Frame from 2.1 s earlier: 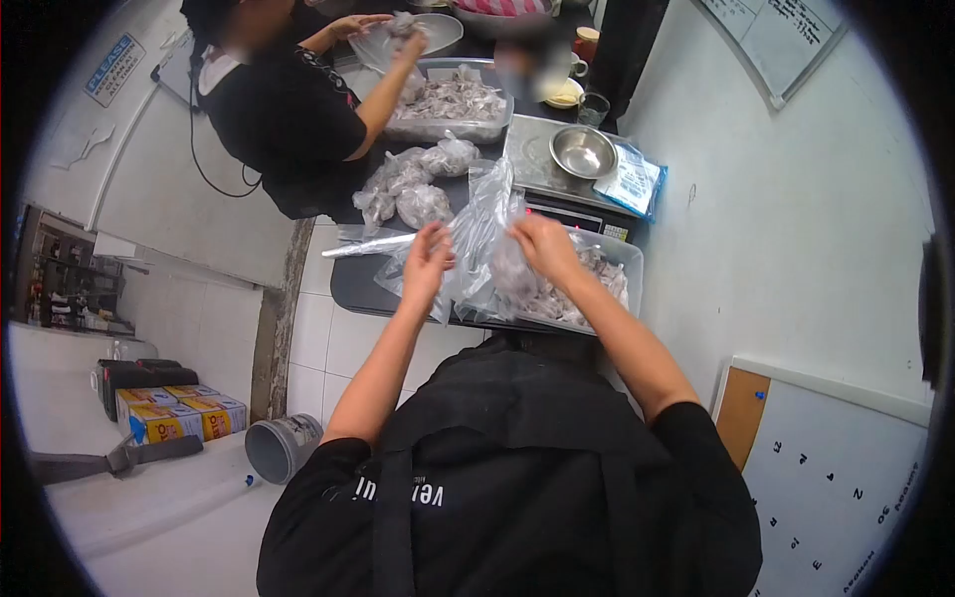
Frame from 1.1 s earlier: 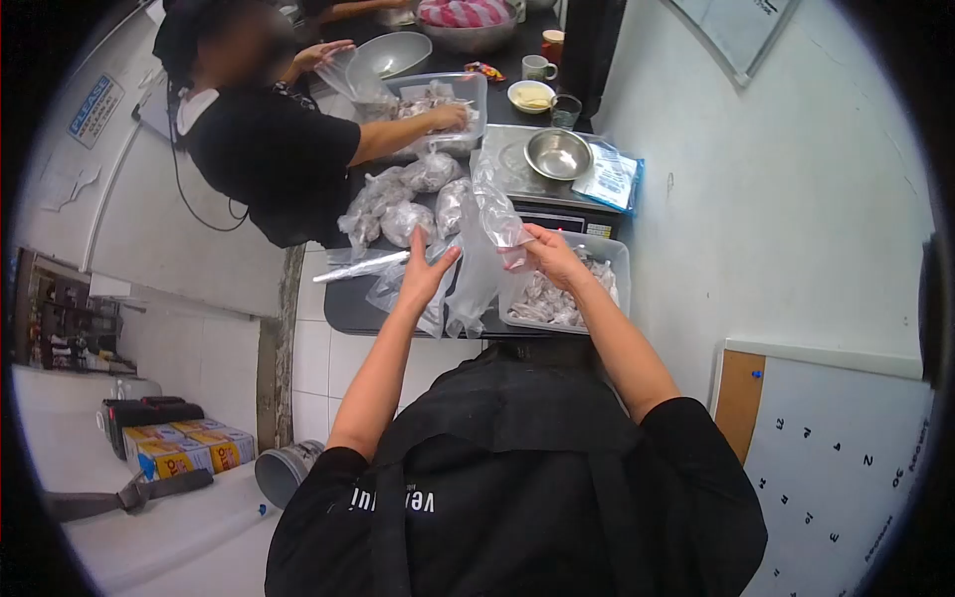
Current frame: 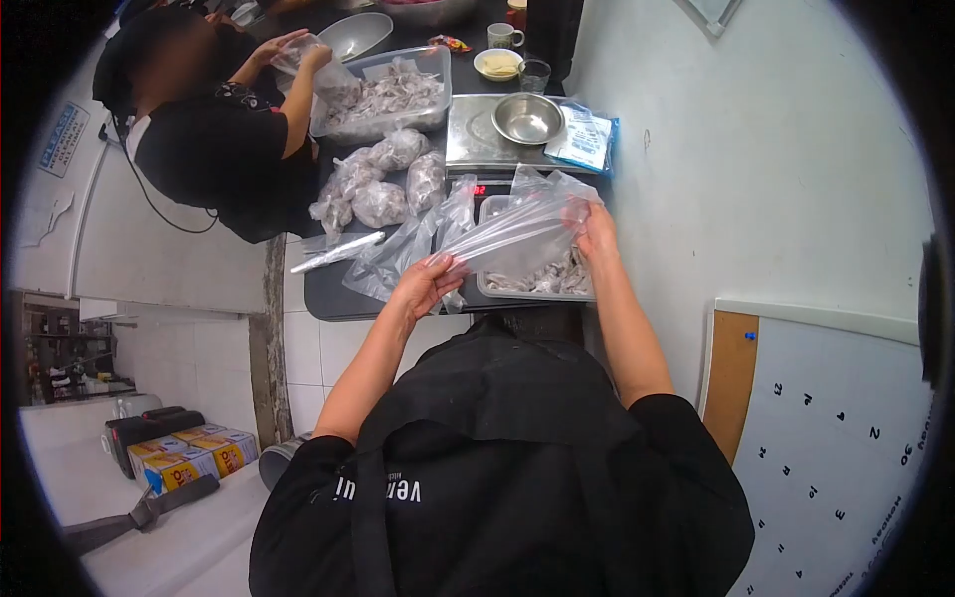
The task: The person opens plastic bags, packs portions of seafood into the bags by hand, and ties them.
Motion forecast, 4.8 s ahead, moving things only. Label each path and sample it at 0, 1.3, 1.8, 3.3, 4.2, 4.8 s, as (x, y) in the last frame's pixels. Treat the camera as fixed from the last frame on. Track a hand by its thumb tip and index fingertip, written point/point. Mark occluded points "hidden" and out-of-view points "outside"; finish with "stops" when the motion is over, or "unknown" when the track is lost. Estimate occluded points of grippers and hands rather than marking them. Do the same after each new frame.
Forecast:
clear plastic bag: (519, 231) (489, 237) (517, 230) (465, 222) (414, 211) (452, 213)
handful of wrapped seafood portions: hidden hidden hidden (570, 206) (512, 230) (535, 242)
left hand: (448, 258)/(456, 257) (439, 226)/(445, 234) (468, 256)/(469, 254) (436, 251)/(413, 213) (421, 243)/(384, 189) (430, 245)/(400, 192)
right hand: (590, 197)/(576, 192) (506, 224)/(525, 211) (543, 203)/(538, 202) (562, 201)/(555, 198) (523, 251)/(514, 241) (533, 236)/(534, 226)

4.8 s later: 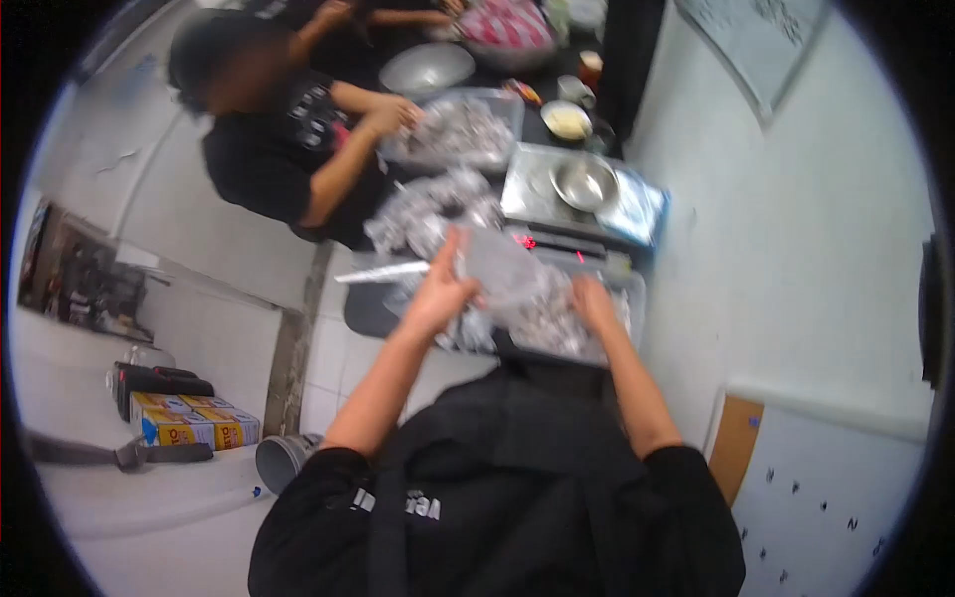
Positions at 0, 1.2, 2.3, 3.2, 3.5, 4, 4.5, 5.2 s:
clear plastic bag: (500, 269) (507, 294) (531, 315) (547, 319) (555, 311) (554, 322) (561, 329) (563, 324)
handful of wrapped seafood portions: (571, 301) (538, 313) (538, 324) (553, 323) (570, 316) (559, 324) (563, 321) (566, 319)
left hand: (475, 287)/(456, 233) (488, 317)/(482, 248) (509, 342)/(499, 271) (525, 350)/(510, 281) (531, 334)/(523, 266) (529, 340)/(515, 276) (548, 357)/(529, 286) (545, 354)/(526, 291)
right hand: (571, 296)/(574, 286) (528, 289)/(519, 293) (566, 314)/(566, 305) (569, 321)/(573, 309) (575, 312)/(576, 301) (581, 320)/(578, 314) (583, 318)/(579, 304) (578, 322)/(574, 305)

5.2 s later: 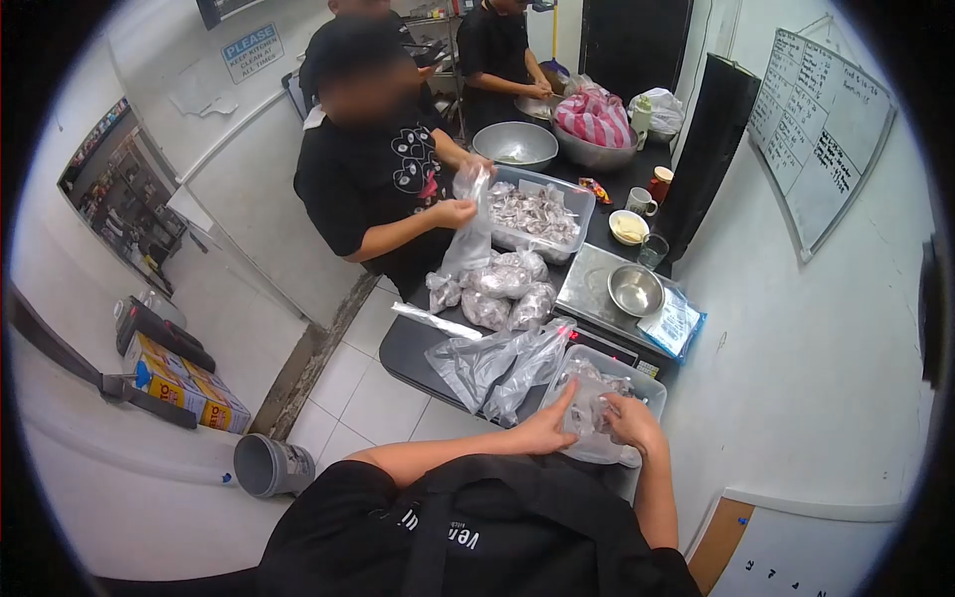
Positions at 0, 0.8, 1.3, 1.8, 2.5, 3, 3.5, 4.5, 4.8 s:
handful of wrapped seafood portions: (597, 410) (606, 420) (588, 441) (582, 443) (599, 424) (601, 423) (583, 413) hidden hidden
left hand: (573, 437)/(570, 378) (573, 446)/(587, 387) (579, 444)/(586, 387) (572, 449)/(580, 392) (568, 437)/(575, 376) (576, 440)/(580, 378) (566, 428)/(570, 369) (559, 396)/(570, 366) (558, 393)/(567, 364)
right hand: (607, 415)/(606, 400) (628, 427)/(633, 428) (585, 413)/(585, 409) (578, 409)/(582, 393) (609, 415)/(615, 420) (606, 414)/(603, 411) (597, 415)/(595, 411) (649, 403)/(663, 394) (648, 401)/(656, 405)

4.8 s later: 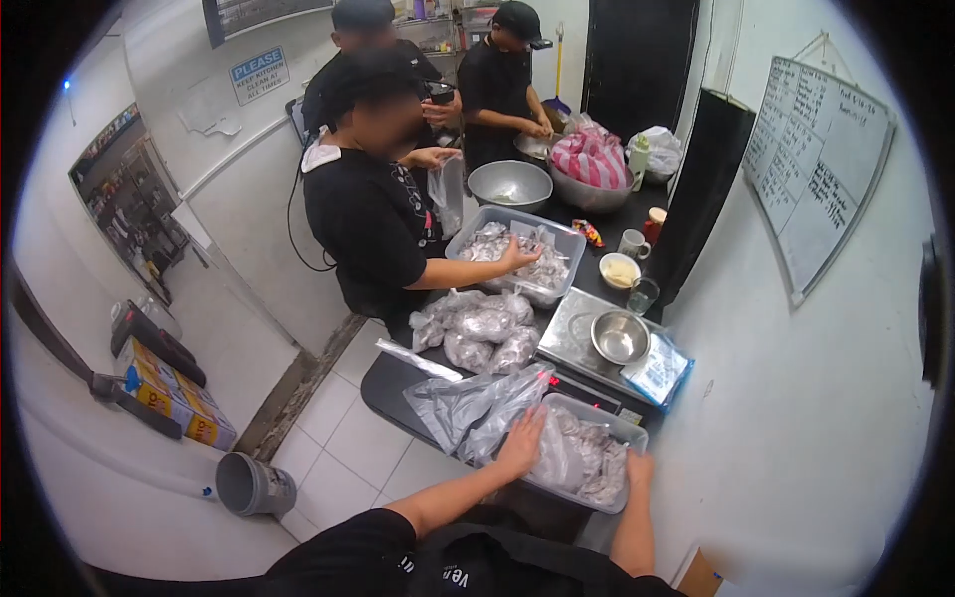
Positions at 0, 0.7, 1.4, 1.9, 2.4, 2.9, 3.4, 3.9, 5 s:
clear plastic bag: (555, 451) (552, 460) (552, 464) (551, 472) stops
left hand: (533, 440)/(543, 411) (531, 453)/(538, 424) (528, 462)/(540, 427) (517, 497)/(542, 449) stops

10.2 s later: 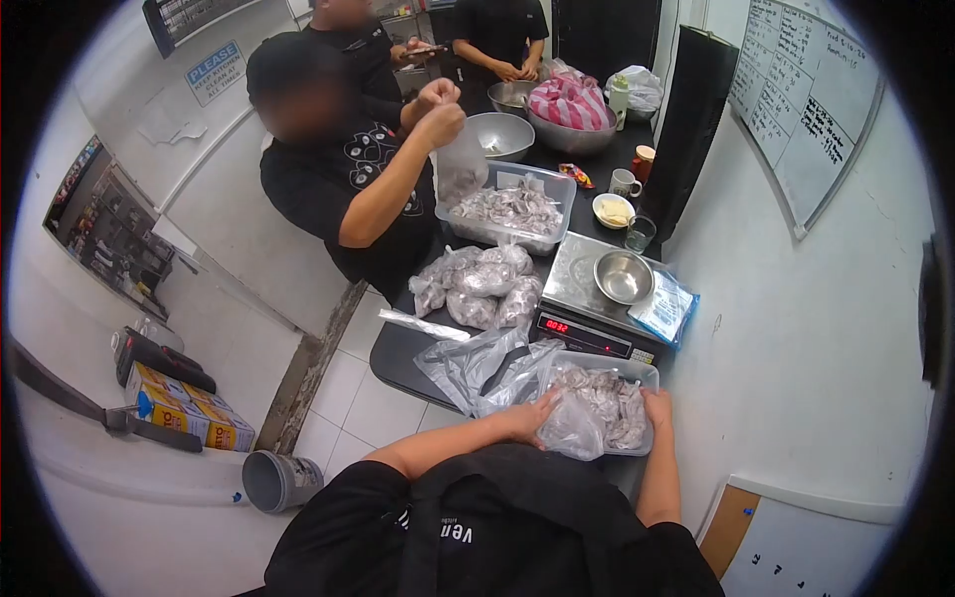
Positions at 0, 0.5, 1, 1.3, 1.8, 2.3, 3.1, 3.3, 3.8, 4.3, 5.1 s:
clear plastic bag: (570, 424) (577, 424) (574, 405) (575, 403) (572, 403) (577, 404) (587, 406) (586, 406) (584, 409) (577, 408) (586, 410)
left hand: (540, 450)/(559, 396) (544, 450)/(557, 395) (565, 407)/(571, 369) (558, 405)/(572, 368) (559, 408)/(551, 373) (562, 400)/(569, 381) (571, 411)/(574, 381) (566, 414)/(568, 380) (572, 413)/(567, 381) (563, 413)/(561, 383) (571, 417)/(570, 389)
right hand: (642, 389)/(644, 390) (641, 386)/(653, 389) (572, 397)/(569, 406) (564, 408)/(578, 391) (563, 405)/(561, 374) (573, 403)/(578, 387) (581, 413)/(579, 405) (586, 407)/(588, 405) (561, 412)/(564, 394) (577, 398)/(572, 380) (579, 403)/(587, 398)

